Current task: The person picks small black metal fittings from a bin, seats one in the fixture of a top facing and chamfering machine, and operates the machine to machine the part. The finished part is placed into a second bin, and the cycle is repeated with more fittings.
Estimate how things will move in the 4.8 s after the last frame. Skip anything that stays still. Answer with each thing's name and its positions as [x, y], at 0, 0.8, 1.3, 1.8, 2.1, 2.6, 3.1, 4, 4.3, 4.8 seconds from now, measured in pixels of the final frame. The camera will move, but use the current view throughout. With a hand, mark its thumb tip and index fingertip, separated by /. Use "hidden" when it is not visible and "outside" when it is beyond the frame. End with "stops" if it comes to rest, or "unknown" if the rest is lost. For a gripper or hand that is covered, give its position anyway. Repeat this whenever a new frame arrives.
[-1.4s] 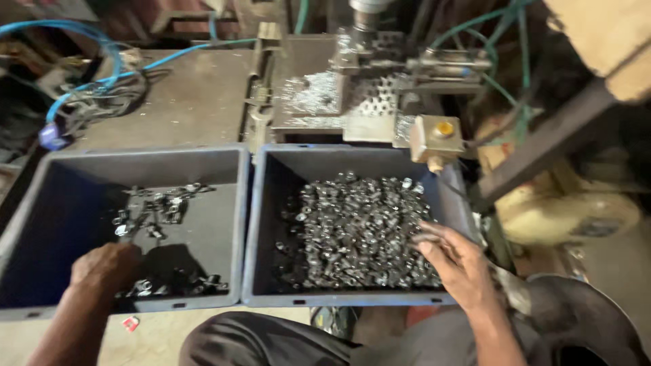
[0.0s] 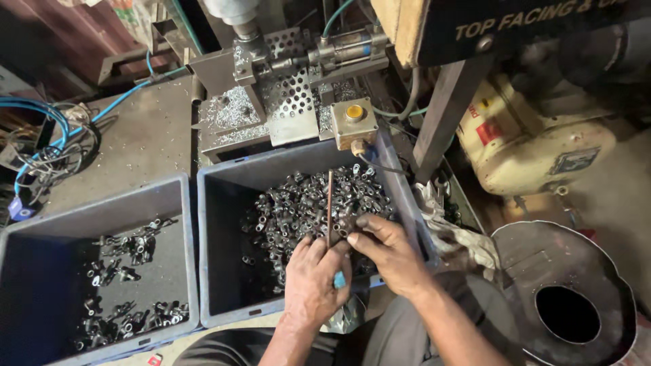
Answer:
blue-handled screwdriver: [332, 229] [245, 94] [246, 140] [241, 190] [245, 192] [243, 188] [241, 185] [241, 183] [239, 186] [113, 231]
small black metal fitting: [348, 226] [407, 202] [413, 207] [401, 201] [312, 150] [294, 68] [259, 62] stops
left hand: [344, 260]/[347, 241] [229, 104]/[234, 93] [242, 153]/[239, 145] [238, 202]/[234, 193] [241, 203]/[236, 194] [238, 199]/[235, 193] [236, 197]/[236, 190] [237, 196]/[234, 185] [240, 194]/[233, 186] [119, 237]/[115, 223]
right hand: [352, 238]/[347, 229] [395, 214]/[399, 201] [401, 210]/[402, 202] [417, 201]/[417, 193] [339, 147]/[333, 140] [312, 62]/[315, 61] [313, 95]/[318, 72] [389, 103]/[350, 101] [326, 260]/[324, 240] [322, 263]/[319, 237]

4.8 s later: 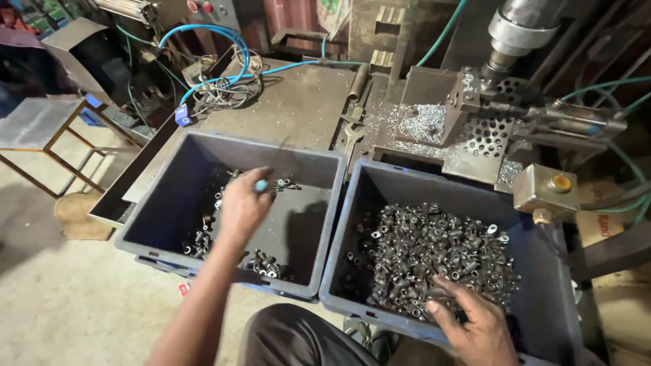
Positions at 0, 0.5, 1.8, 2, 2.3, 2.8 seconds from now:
blue-handled screwdriver: [267, 177] [249, 182] [419, 239] [422, 236] [380, 211] [364, 210]
small black metal fitting: hidden hidden [434, 277] [435, 279] [437, 282] [526, 242]
left hand: [270, 184]/[271, 171] [238, 211]/[238, 215] [437, 294]/[437, 264] [435, 293]/[437, 249] [381, 253]/[388, 214] [369, 251]/[361, 197]
right hand: [433, 306]/[439, 279] [434, 306]/[440, 280] [435, 296]/[439, 265] [429, 294]/[427, 277] [430, 291]/[433, 276] [522, 258]/[525, 243]

